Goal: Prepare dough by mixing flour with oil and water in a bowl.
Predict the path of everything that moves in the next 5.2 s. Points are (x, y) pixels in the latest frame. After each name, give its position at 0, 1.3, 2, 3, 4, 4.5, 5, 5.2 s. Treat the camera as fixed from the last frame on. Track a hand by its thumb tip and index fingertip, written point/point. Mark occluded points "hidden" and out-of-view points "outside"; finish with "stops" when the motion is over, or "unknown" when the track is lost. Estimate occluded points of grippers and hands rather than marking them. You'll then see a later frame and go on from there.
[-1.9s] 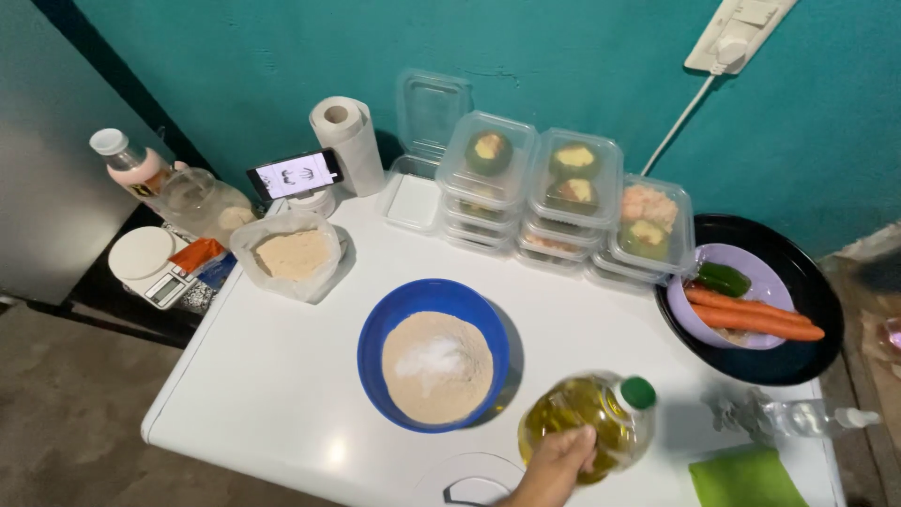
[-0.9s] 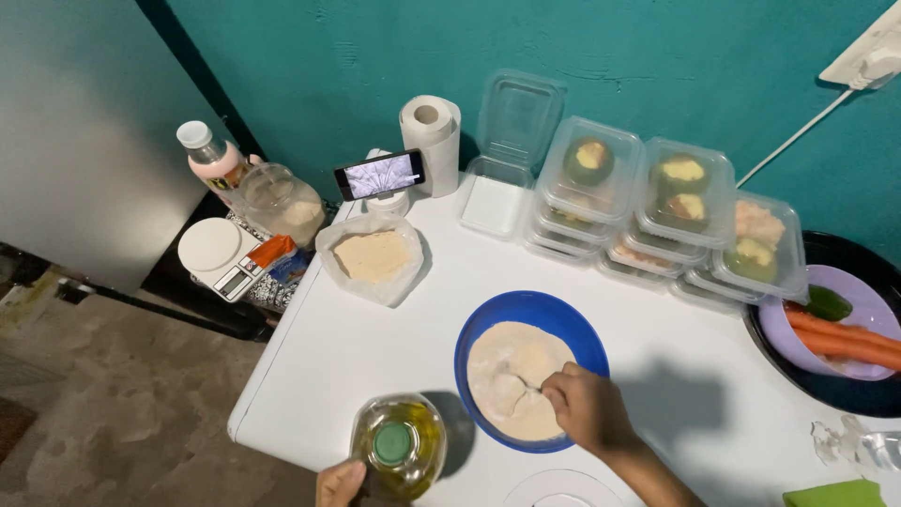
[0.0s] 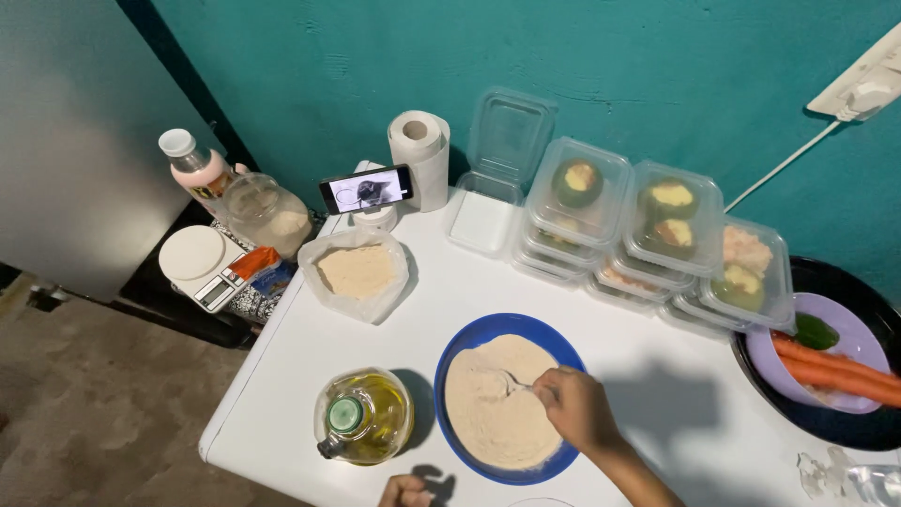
metal spoon: (521, 384) (527, 430) (519, 385) (552, 442) (524, 433) (517, 374) (519, 462) (521, 426)
blue mixing bowl with flour: (511, 397) (517, 404) (523, 411) (519, 425) (520, 432) (531, 435) stops
left hand: (412, 482)/(406, 480) (502, 478)/(474, 459) (456, 432)/(446, 394) (477, 475)/(447, 428) (457, 433)/(448, 408) (468, 446)/(459, 401) (480, 483)/(446, 441) (489, 489)/(451, 451)
right hand: (538, 391)/(536, 390) (544, 431)/(541, 432) (540, 391)/(534, 390) (569, 448)/(566, 447) (549, 424)/(534, 420) (526, 385)/(525, 384) (543, 462)/(540, 463) (530, 440)/(524, 441)

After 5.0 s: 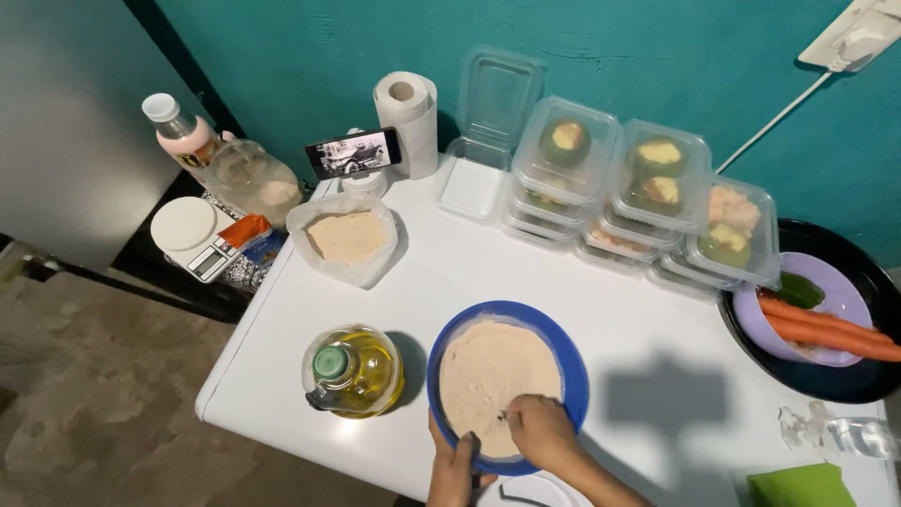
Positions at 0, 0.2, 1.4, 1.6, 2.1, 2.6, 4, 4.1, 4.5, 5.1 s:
clear plastic bottle of cooking oil: (352, 372) (352, 372) (352, 372) (352, 372) (352, 372) (352, 372) (361, 429) (364, 422) (358, 412) (358, 388)
green bottle cap: (331, 361) (331, 361) (331, 361) (331, 361) (331, 361) (331, 361) (595, 448) (657, 456) (618, 440) (623, 442)
metal spoon: (503, 415) (504, 382) (527, 411) (493, 408) (532, 398) (551, 406) (570, 411) (570, 411) (570, 411) (543, 405)
left hand: (464, 435)/(432, 398) (473, 440)/(437, 407) (466, 443)/(447, 420) (476, 443)/(454, 425) (472, 440)/(452, 423) (334, 421)/(307, 405) (327, 447)/(338, 436) (329, 442)/(337, 439) (326, 425)/(333, 433) (311, 420)/(292, 403)
right hand: (525, 416)/(523, 417) (513, 395)/(508, 396) (545, 417)/(540, 415) (515, 422)/(510, 426) (545, 422)/(549, 420) (547, 414)/(580, 393) (562, 463)/(584, 440) (607, 454)/(628, 440) (600, 439)/(630, 420) (559, 433)/(563, 429)

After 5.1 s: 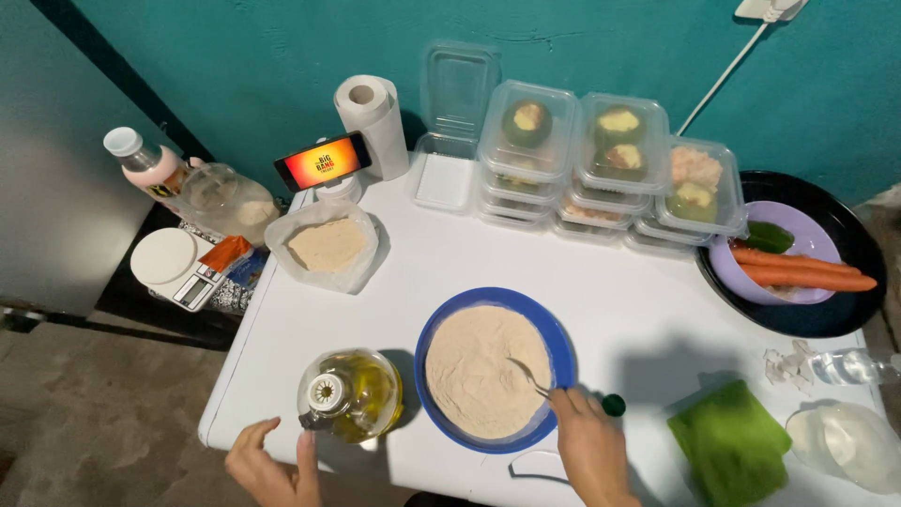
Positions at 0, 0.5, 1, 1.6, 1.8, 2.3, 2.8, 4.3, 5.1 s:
metal spoon: (535, 383) (537, 401) (539, 399) (534, 394) (529, 401) (518, 390) (544, 391) (527, 388) (527, 378)
left hand: (311, 435)/(290, 422) (530, 457)/(530, 390) (513, 424)/(507, 368) (496, 412)/(494, 362) (495, 413)/(495, 362) (500, 422)/(510, 365) (481, 393)/(470, 353) (465, 436)/(473, 389) (276, 420)/(285, 407)
right hand: (554, 408)/(558, 404) (561, 419)/(563, 418) (564, 417)/(564, 418) (560, 413)/(561, 418) (555, 419)/(555, 414) (560, 430)/(543, 393) (566, 425)/(557, 404) (559, 415)/(556, 415) (554, 404)/(554, 403)

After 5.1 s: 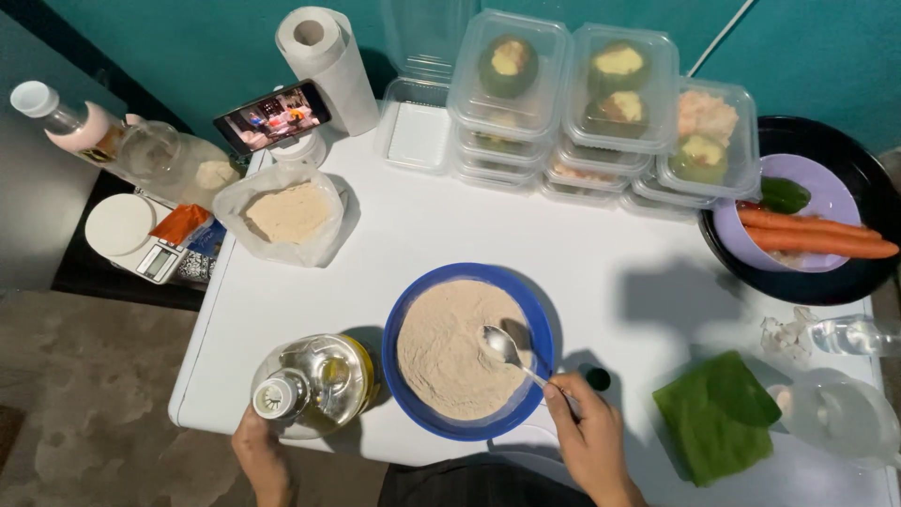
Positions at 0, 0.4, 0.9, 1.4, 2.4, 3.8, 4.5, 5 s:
clear plastic bottle of cooking oil: (315, 383) (324, 393) (312, 390) (314, 388) (339, 393) (327, 391) (338, 392) (341, 388)
metal spoon: (518, 362) (504, 362) (483, 364) (483, 366) (486, 368) (486, 370) (492, 361) (495, 361)
left hand: (248, 411)/(260, 392) (291, 406)/(279, 423) (401, 414)/(347, 379) (409, 413)/(361, 388) (423, 417)/(368, 385) (425, 414)/(374, 393) (423, 416)/(365, 383) (425, 413)/(371, 384)
right hand: (548, 388)/(549, 385) (538, 386)/(532, 384) (517, 384)/(513, 379) (516, 384)/(510, 382) (517, 383)/(510, 382) (520, 383)/(513, 377) (522, 378)/(516, 372) (529, 378)/(527, 367)

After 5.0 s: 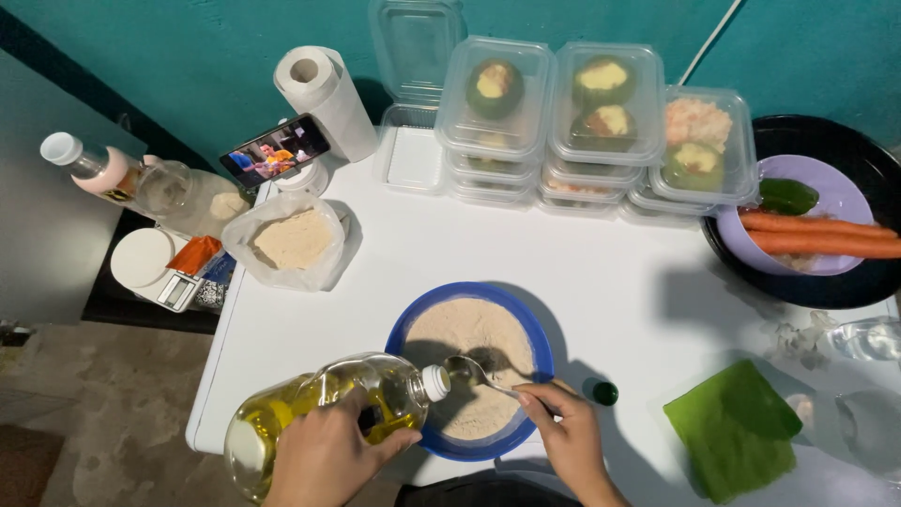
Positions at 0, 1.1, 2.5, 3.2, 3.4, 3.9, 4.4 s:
left hand: (413, 438)/(362, 409) (418, 439)/(371, 404) (417, 454)/(365, 414) (420, 451)/(366, 431) (421, 449)/(367, 433) (423, 453)/(373, 427) (424, 454)/(375, 421)

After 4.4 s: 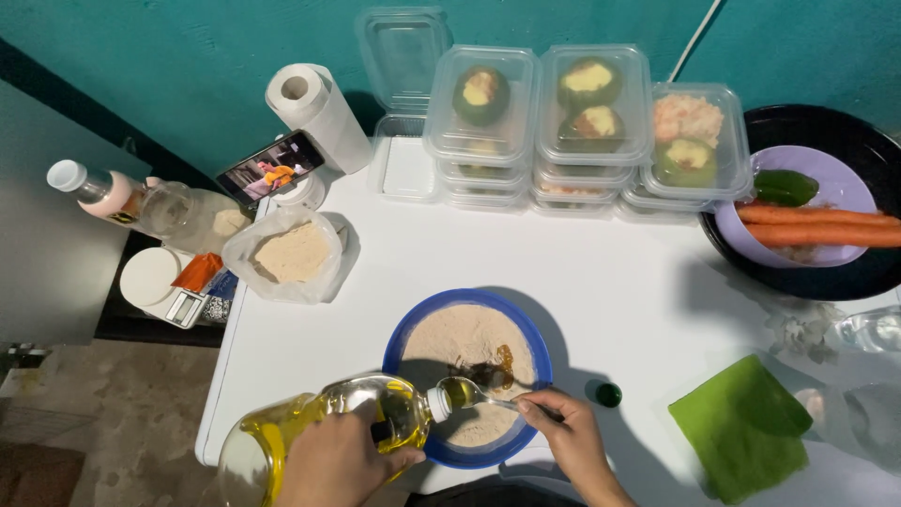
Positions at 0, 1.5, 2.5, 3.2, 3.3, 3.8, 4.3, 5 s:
clear plastic bottle of cooking oil: (328, 435) (304, 425) (229, 349) (231, 341) stops
green bottle cap: (608, 394) (608, 394) (608, 394) (609, 398) (609, 399) (609, 402) (514, 427) (145, 342)
metal spoon: (487, 399) (490, 386) (491, 372) (482, 380) (490, 380) (511, 381) stops
left hand: (420, 459)/(373, 428) (218, 414)/(282, 413) (153, 377)/(179, 361) (312, 408)/(316, 418) (337, 401)/(337, 411) (372, 406)/(360, 407) (496, 443)/(502, 412) (181, 346)/(132, 334)
right hand: (522, 406)/(517, 402) (529, 397)/(526, 393) (521, 381)/(523, 376) (513, 386)/(514, 382) (524, 379)/(532, 374) (594, 403)/(608, 380) (517, 435)/(530, 382) (496, 451)/(498, 396)

